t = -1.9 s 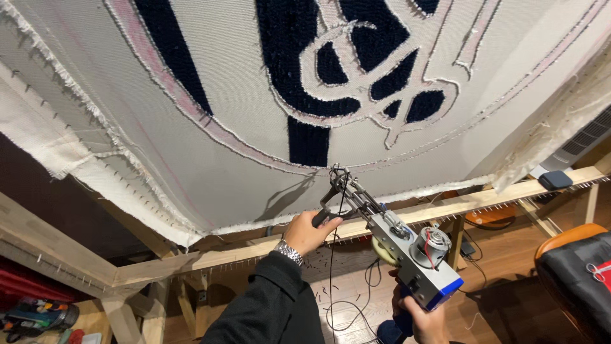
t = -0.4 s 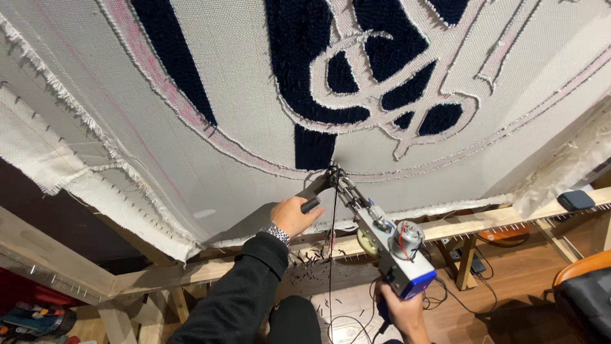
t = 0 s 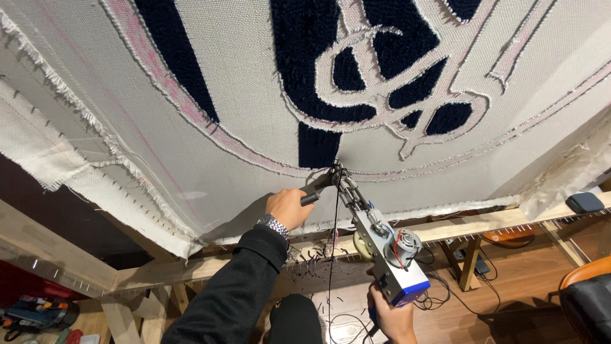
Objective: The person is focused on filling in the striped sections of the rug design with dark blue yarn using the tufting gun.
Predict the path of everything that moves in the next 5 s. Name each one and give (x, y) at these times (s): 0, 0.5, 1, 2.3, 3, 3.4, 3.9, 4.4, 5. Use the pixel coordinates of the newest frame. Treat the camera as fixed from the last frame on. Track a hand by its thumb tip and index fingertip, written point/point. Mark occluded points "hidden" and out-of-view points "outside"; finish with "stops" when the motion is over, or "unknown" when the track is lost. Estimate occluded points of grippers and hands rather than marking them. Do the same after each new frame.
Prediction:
silver and blue tufting gun: (382, 245) (383, 241) (385, 237) (390, 222) (394, 213) (397, 208) (411, 226) (464, 260) (467, 286)
left hand: (310, 209)/(303, 217) (310, 205)/(303, 212) (310, 200)/(303, 206) (310, 187)/(303, 192) (310, 181)/(301, 184) (308, 176)/(301, 181) (342, 206)/(329, 210) (388, 240)/(385, 240) (392, 272)/(368, 269)
right hand: (373, 295)/(375, 298) (374, 293)/(379, 287) (376, 294)/(392, 277) (387, 278)/(391, 274) (390, 276)/(397, 267) (393, 271)/(398, 261) (408, 290)/(414, 287) (448, 327)/(444, 302) outside/(462, 333)

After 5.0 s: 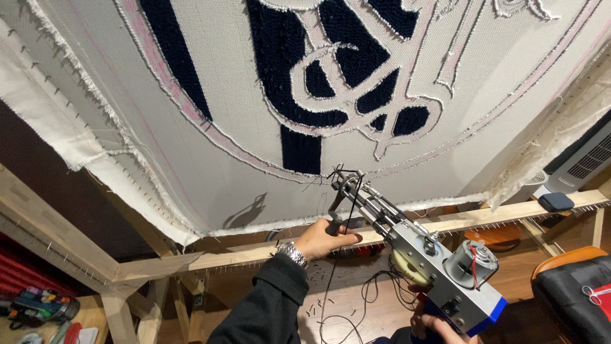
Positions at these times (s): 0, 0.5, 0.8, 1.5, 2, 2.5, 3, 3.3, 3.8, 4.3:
silver and blue tufting gun: (422, 254) (430, 258) (444, 249) (454, 254) (441, 255) (436, 255) (437, 254) (428, 239) (412, 214) (407, 220)
left hand: (359, 244)/(338, 242) (367, 258)/(348, 269) (377, 249)/(367, 250) (375, 254)/(371, 274) (360, 260)/(364, 268) (356, 260)/(357, 271) (356, 262)/(356, 272) (356, 255)/(351, 265) (347, 234)/(337, 235) (350, 234)/(342, 230)
right hand: (424, 321)/(422, 299) (435, 300)/(440, 292) (446, 288)/(450, 288) (463, 289)/(467, 292) (450, 291)/(457, 293) (445, 292)/(452, 294) (447, 290)/(450, 293) (442, 279)/(450, 277) (425, 261)/(422, 250) (423, 267)/(408, 260)

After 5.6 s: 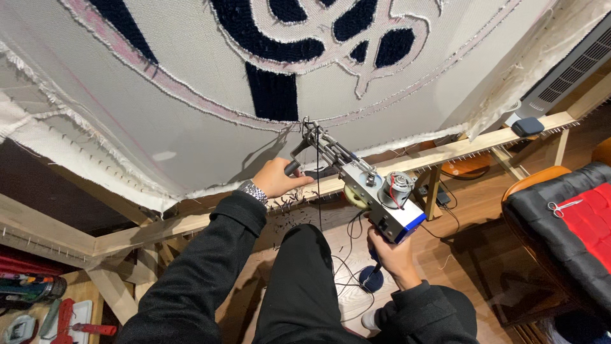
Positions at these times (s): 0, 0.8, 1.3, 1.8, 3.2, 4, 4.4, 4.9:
silver and blue tufting gun: (366, 186) (358, 184) (354, 180) (336, 170) (342, 155) (345, 142) (355, 151) (385, 173)
left hand: (313, 187)/(299, 186) (308, 184)/(292, 184) (304, 179)/(289, 179) (278, 151)/(272, 155) (278, 128)/(266, 136) (274, 113)/(265, 120) (289, 124)/(276, 127) (327, 156)/(324, 148)
right hand: (373, 235)/(373, 233) (364, 234)/(368, 237) (360, 224)/(361, 236) (335, 210)/(339, 218) (340, 207)/(346, 196) (340, 198)/(353, 178) (352, 206)/(357, 199) (379, 226)/(382, 227)

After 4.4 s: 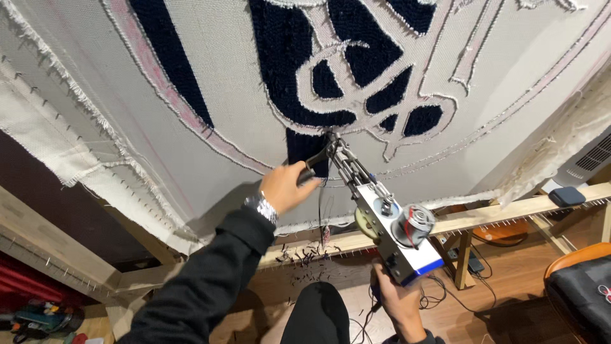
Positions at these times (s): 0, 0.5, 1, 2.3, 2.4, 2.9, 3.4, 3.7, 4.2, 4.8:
silver and blue tufting gun: (384, 214) (414, 240) (437, 260) (447, 265) (447, 266) (447, 267) (434, 265) (426, 261) stops
left hand: (321, 184)/(308, 185) (355, 217)/(352, 208) (371, 241)/(367, 242) (330, 150)/(320, 152) (334, 166)/(325, 164) (334, 196)/(330, 205) (366, 237)/(365, 225) (365, 252)/(366, 251) (361, 264)/(352, 259) (361, 270)/(365, 264)
right hand: (379, 271)/(385, 264) (407, 297)/(411, 298) (426, 314)/(434, 333) (439, 318)/(437, 302) (439, 321)/(435, 301) (440, 322)/(436, 306) (431, 321)/(432, 306) (426, 319)/(423, 306) stops

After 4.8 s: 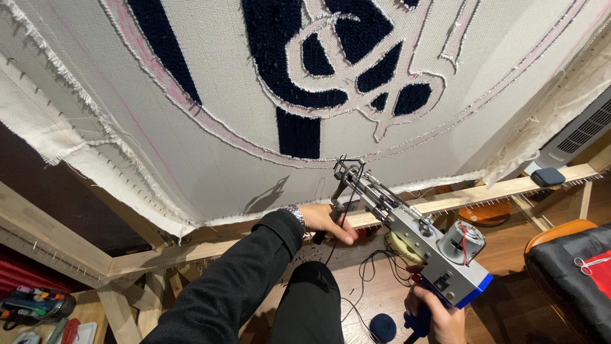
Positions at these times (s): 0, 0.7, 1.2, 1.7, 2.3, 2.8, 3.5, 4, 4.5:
silver and blue tufting gun: (416, 237) (420, 235) (421, 225) (427, 204) (456, 179) (474, 180) (473, 203) (461, 220) (441, 228)
left hand: (352, 246)/(356, 242) (357, 236)/(364, 234) (358, 216)/(359, 219) (370, 207)/(370, 206) (396, 195)/(390, 192) (403, 192)/(395, 194) (386, 210)/(384, 213) (374, 222)/(371, 224) (367, 237)/(359, 237)
right hand: (416, 290)/(409, 275) (419, 289)/(415, 275) (421, 280)/(427, 299) (430, 252)/(456, 224) (466, 232)/(458, 211) (472, 228)/(473, 229) (480, 254)/(482, 252) (466, 273)/(470, 272) (448, 276)/(455, 283)

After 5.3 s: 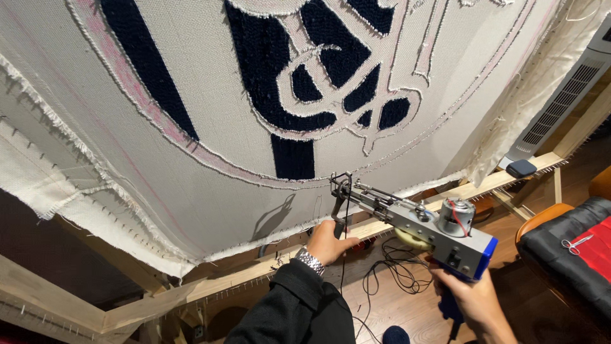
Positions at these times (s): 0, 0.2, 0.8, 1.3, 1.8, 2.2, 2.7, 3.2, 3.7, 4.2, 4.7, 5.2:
silver and blue tufting gun: (418, 227) (403, 237) (384, 237) (383, 236) (366, 222) (360, 222) (363, 220) (362, 213) (364, 204) (367, 194) (375, 196) (396, 215)
left hand: (360, 245)/(346, 240) (350, 230)/(338, 234) (334, 230)/(320, 236) (334, 229)/(316, 234) (320, 216)/(302, 219) (296, 205)/(290, 215) (294, 203)/(288, 211) (292, 196)/(285, 203) (291, 188)/(285, 196) (289, 179)/(283, 186) (306, 177)/(292, 181) (341, 206)/(337, 208)
right hand: (433, 274)/(433, 264) (410, 282)/(417, 276) (388, 282)/(391, 272) (387, 281)/(390, 270) (369, 262)/(379, 249) (360, 264)/(364, 260) (366, 263)/(367, 265) (366, 258)/(370, 267) (370, 253)/(373, 256) (371, 246)/(374, 238) (381, 248)/(384, 237) (395, 260)/(397, 272)

